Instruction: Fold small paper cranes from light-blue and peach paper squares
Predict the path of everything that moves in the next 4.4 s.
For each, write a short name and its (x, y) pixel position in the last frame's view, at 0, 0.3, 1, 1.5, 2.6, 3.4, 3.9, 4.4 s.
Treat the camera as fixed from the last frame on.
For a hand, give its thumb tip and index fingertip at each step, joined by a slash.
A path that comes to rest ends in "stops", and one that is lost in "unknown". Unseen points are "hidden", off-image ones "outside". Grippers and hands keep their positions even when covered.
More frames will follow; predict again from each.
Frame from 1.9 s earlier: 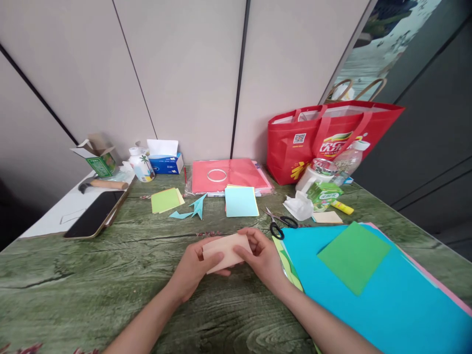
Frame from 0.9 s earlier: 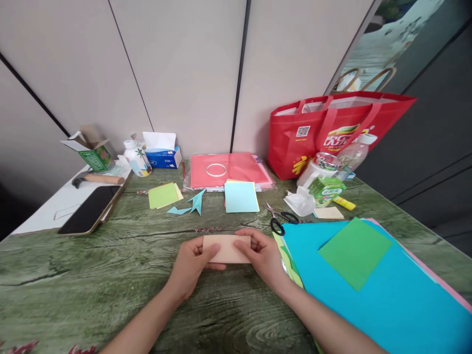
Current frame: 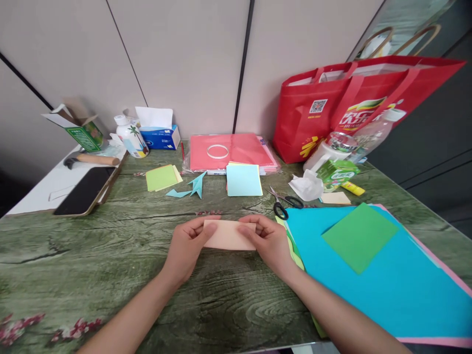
left hand: (218, 225)/(219, 219) (219, 226)/(218, 215) (217, 224)/(215, 221) (216, 225)/(215, 220) (214, 223)/(210, 216) (217, 223)/(212, 225) (216, 230)/(216, 227) (214, 223)/(205, 218)

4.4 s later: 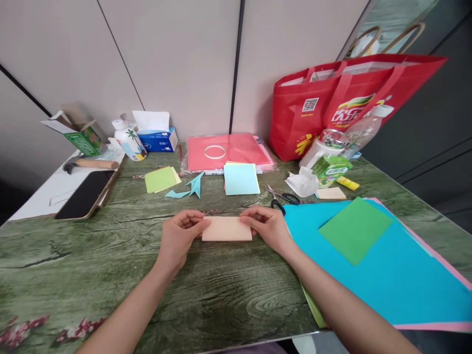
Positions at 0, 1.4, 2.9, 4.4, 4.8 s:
left hand: (212, 221)/(204, 217) (208, 218)/(204, 214) (226, 235)/(224, 243) (212, 245)/(224, 239) (217, 244)/(221, 233)
right hand: (240, 219)/(241, 221) (244, 218)/(241, 217) (234, 232)/(228, 233) (250, 239)/(249, 243) (238, 238)/(237, 221)

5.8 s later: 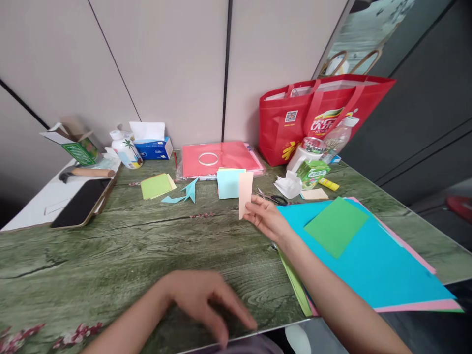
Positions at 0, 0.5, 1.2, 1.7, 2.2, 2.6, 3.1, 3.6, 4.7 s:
peach paper square: (245, 195) (216, 227) (223, 218) (217, 221) (219, 216) stops
left hand: (233, 353)/(259, 335) (213, 224)/(213, 232) (218, 229)/(215, 211) (215, 228)/(215, 216) (210, 225)/(209, 205) (220, 245)/(229, 228) (220, 240)/(226, 235) (220, 235)/(218, 224) (216, 228)/(215, 221)
right hand: (246, 204)/(245, 200) (225, 238)/(224, 231) (227, 228)/(233, 223) (227, 225)/(239, 223) (233, 222)/(230, 216) (236, 220)/(230, 220) (233, 223)/(226, 222) (225, 239)/(224, 223) (223, 240)/(230, 210)

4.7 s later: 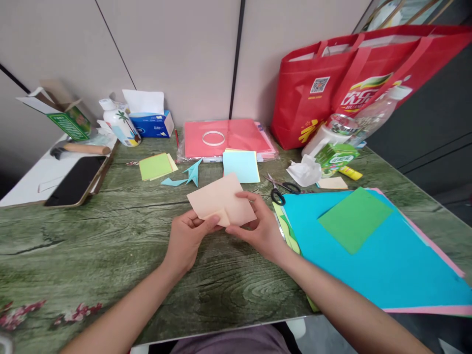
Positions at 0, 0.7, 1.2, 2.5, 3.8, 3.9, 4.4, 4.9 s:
left hand: (220, 217)/(219, 208) (221, 219)/(220, 212) (221, 218)/(221, 212) (221, 217)/(221, 213) (219, 220)/(203, 202) (217, 218)/(201, 200) (211, 209)/(199, 191) (226, 225)/(222, 217)
right hand: (227, 230)/(237, 197) (227, 228)/(240, 191) (228, 227)/(238, 194) (230, 226)/(237, 198) (229, 225)/(234, 206) (230, 224)/(235, 204) (232, 221)/(237, 200) (229, 225)/(229, 212)

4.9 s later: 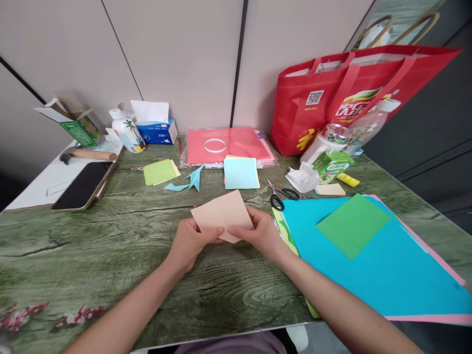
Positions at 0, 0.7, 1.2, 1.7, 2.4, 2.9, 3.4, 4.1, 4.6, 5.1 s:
peach paper square: (223, 214) (211, 206) (220, 212) (228, 208) (226, 209) (225, 211) (228, 210) (227, 211) (222, 208) (223, 211)
left hand: (227, 229)/(224, 221) (213, 210)/(217, 212) (218, 216)/(218, 222) (226, 225)/(231, 216) (226, 223)/(233, 224) (228, 223)/(232, 225) (232, 232)/(235, 224) (229, 227)/(235, 226) (227, 227)/(230, 219) (225, 221)/(228, 222)
right hand: (230, 229)/(230, 217) (241, 218)/(239, 202) (222, 243)/(220, 232) (228, 228)/(235, 216) (230, 226)/(231, 225) (230, 227)/(225, 224) (232, 225)/(228, 222) (232, 225)/(228, 222) (236, 221)/(240, 202) (231, 224)/(240, 204)

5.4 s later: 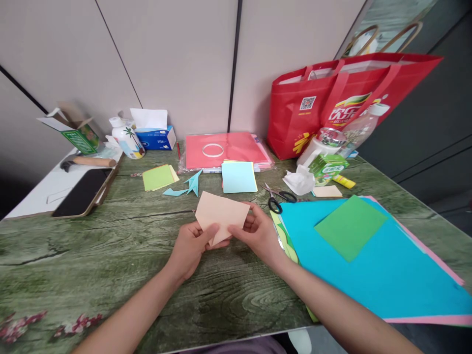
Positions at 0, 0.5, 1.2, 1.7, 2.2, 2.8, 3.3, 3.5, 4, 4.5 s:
peach paper square: (221, 214) (221, 215) (216, 213) (217, 213) (217, 216) (216, 216) (216, 224) (218, 223) (221, 230) (220, 230)
left hand: (223, 226)/(226, 224) (222, 225)/(226, 224) (218, 222)/(219, 222) (218, 226)/(217, 226) (220, 225)/(221, 225) (218, 226)/(216, 226) (212, 229)/(211, 210) (223, 243)/(229, 243) (201, 258)/(227, 251) (198, 264)/(225, 251)
right hand: (229, 228)/(238, 208) (230, 229)/(238, 208) (228, 230)/(232, 213) (229, 230)/(230, 219) (222, 235)/(223, 230) (225, 229)/(228, 219) (228, 237)/(214, 229) (229, 235)/(215, 228) (233, 234)/(215, 230) (229, 245)/(213, 226)

